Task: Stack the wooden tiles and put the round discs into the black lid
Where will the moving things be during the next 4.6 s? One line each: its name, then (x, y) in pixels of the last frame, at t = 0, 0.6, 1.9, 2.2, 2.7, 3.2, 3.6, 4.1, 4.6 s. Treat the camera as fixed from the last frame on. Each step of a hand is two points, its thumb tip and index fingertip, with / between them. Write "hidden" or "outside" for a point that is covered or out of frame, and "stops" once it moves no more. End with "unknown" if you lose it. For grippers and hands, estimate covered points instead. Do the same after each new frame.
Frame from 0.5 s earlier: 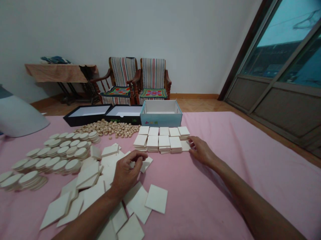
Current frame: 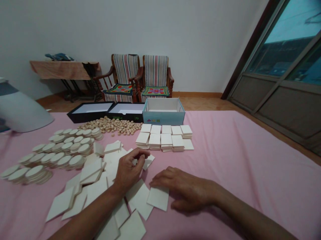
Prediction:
square wooden tile: (159, 197) (189, 141) (189, 143) hidden hidden hidden hidden hidden hidden
square wooden tile: (143, 202) (143, 202) (164, 170) (193, 141) (190, 142) stops
square wooden tile: (148, 161) (148, 161) (148, 161) (148, 161) (148, 161) (148, 161) (148, 159) (158, 170) (166, 178)
left hand: (144, 156)/(149, 156) (144, 155)/(149, 156) (145, 156)/(149, 155) (145, 156)/(150, 156) (145, 156)/(149, 156) (145, 155)/(149, 155) (146, 160)/(147, 155) (153, 165)/(154, 156) (156, 169)/(160, 165)
right hand: (175, 206)/(151, 187) (193, 151)/(188, 139) (174, 180)/(162, 159) (197, 147)/(193, 135) (198, 146)/(194, 137) (199, 146)/(193, 139) (184, 154)/(179, 153) (178, 160)/(173, 158) (170, 186)/(165, 173)

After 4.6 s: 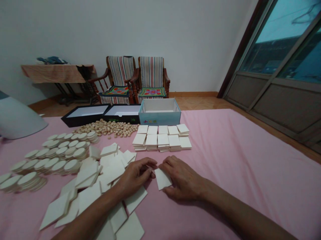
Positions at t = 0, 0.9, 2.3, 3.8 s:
square wooden tile: (163, 178) (187, 140) stops
bunch of loose square wooden tiles: (96, 184) (96, 184) (96, 184) (108, 191)
left hand: (154, 169)/(158, 166) (152, 171)/(158, 170) (140, 165)/(147, 164) (114, 188)/(110, 166)
right hand: (167, 186)/(162, 173) (191, 150)/(185, 136) (170, 152)/(165, 151) (106, 163)/(100, 155)

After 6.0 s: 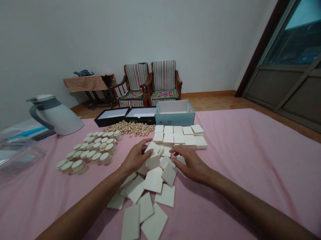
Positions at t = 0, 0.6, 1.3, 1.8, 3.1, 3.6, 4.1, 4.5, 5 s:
bunch of loose square wooden tiles: (153, 175) (146, 195) (145, 200) (166, 180) (150, 170) stops
left hand: (153, 150)/(152, 140) (136, 237)/(138, 209) (141, 231)/(145, 211) (165, 191)/(164, 177) (118, 199)/(125, 182) (121, 184)/(123, 181) (119, 186)/(125, 173) (123, 182)/(128, 169) (129, 181)/(131, 170)
right hand: (175, 160)/(170, 154) (168, 237)/(162, 213) outside/(154, 215) (174, 195)/(172, 176) (135, 189)/(133, 180) (130, 195)/(125, 175) (127, 185)/(124, 172) (131, 182)/(128, 172) (133, 179)/(127, 171)

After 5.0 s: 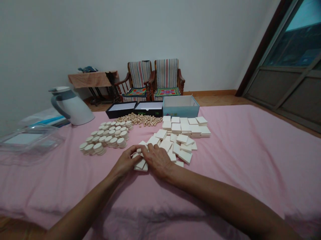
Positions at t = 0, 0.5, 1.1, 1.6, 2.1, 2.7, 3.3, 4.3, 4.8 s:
bunch of loose square wooden tiles: (164, 148) (172, 151) (180, 149) (174, 153) (172, 154) (176, 151) (193, 145) (181, 141) (181, 141)
left hand: (146, 155)/(145, 149) (174, 145)/(176, 136) (178, 144)/(179, 135) (169, 184)/(166, 154) (167, 175)/(169, 151) (174, 161)/(173, 141) (189, 148)/(194, 137) (174, 144)/(178, 139) (173, 144)/(176, 139)
right hand: (148, 156)/(142, 150) (182, 147)/(174, 139) (194, 148)/(190, 136) (182, 178)/(176, 166) (183, 177)/(175, 155) (186, 174)/(177, 148) (210, 158)/(198, 141) (209, 126)/(209, 122) (209, 131)/(208, 126)

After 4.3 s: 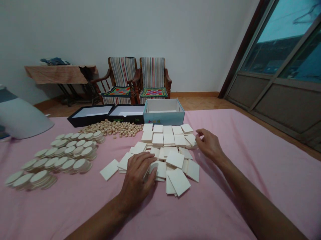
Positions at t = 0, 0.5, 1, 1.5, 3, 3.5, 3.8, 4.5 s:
square wooden tile: (175, 159) (175, 159) (174, 159) (190, 133) (189, 138) stops
left hand: (153, 168)/(158, 161) (152, 167)/(156, 161) (152, 167)/(157, 161) (151, 167)/(156, 163) (145, 128)/(146, 128) (150, 124)/(148, 124) (152, 127)/(151, 124) (141, 123)/(143, 127)
right hand: (196, 138)/(195, 132) (195, 143)/(194, 136) (179, 169)/(174, 158) (190, 136)/(194, 130) (190, 124)/(187, 133) (194, 126)/(188, 130) (194, 127)/(188, 130) (199, 125)/(194, 127)

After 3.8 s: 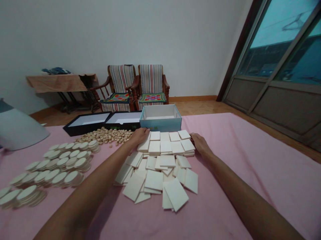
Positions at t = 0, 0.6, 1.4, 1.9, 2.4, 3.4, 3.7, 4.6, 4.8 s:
bunch of loose square wooden tiles: (155, 176) (155, 176) (156, 183) (156, 189) (157, 195) stops
square wooden tile: hidden hidden hidden hidden (194, 162) (203, 189) (204, 189) (204, 147) (201, 145)
left hand: (150, 134)/(149, 131) (138, 131)/(140, 134) (142, 161)/(139, 161) (146, 174)/(143, 170) (146, 180)/(143, 174) (142, 176)/(143, 171) (141, 177)/(142, 173) stops
right hand: (192, 134)/(186, 136) (197, 131)/(193, 134) (179, 168)/(180, 160) (183, 172)/(184, 164) (193, 167)/(191, 156) (210, 201)/(197, 173) (205, 188)/(194, 164) (206, 154)/(201, 142) (202, 151)/(199, 139)

